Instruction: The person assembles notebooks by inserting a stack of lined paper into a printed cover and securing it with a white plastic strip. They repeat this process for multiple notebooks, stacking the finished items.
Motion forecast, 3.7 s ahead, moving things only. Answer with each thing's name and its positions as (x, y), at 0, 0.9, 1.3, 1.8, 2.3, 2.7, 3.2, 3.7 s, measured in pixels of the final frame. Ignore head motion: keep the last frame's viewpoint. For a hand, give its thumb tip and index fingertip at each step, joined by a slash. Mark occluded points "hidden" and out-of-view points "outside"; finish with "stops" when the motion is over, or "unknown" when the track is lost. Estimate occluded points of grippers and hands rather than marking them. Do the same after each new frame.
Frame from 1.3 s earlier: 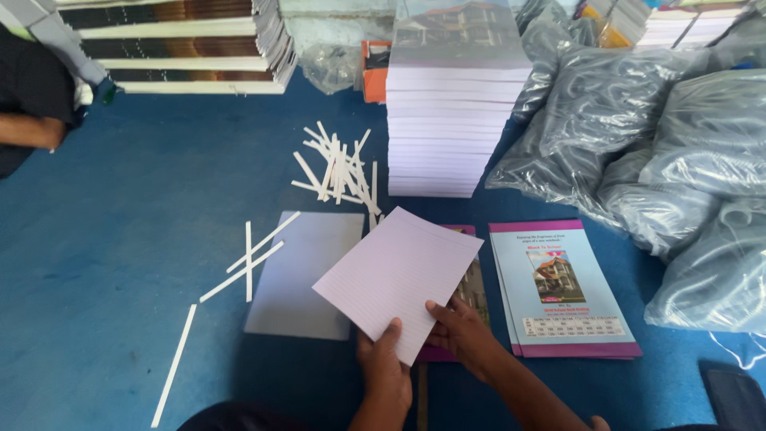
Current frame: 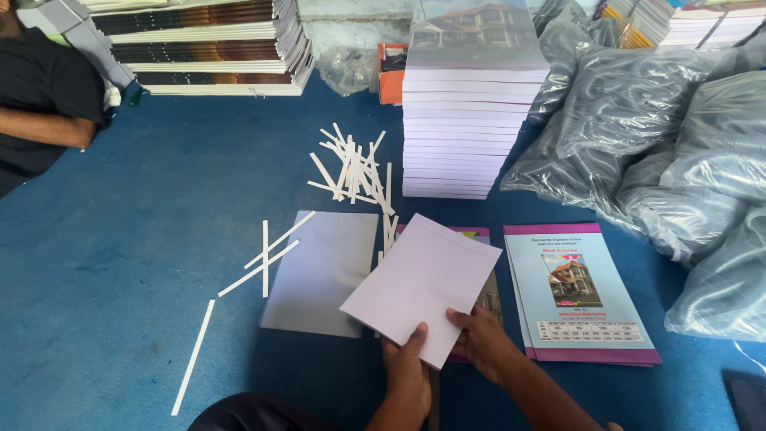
stack of lined paper: (421, 289) (438, 293) (435, 293) (434, 288) (413, 275) (414, 290) (412, 290) (410, 282)
left hand: (425, 328)/(398, 320) (383, 282)/(389, 297) (403, 302)/(395, 302) (403, 307)/(395, 287) (385, 295)/(371, 282) (386, 302)/(376, 286) (384, 310)/(366, 296) (383, 302)/(367, 287)
right hand: (450, 308)/(450, 307) (477, 308)/(473, 297) (476, 311)/(470, 298) (476, 304)/(472, 299) (487, 293)/(507, 313) (479, 318)/(511, 313) (483, 316)/(509, 309) (507, 300)/(508, 299)

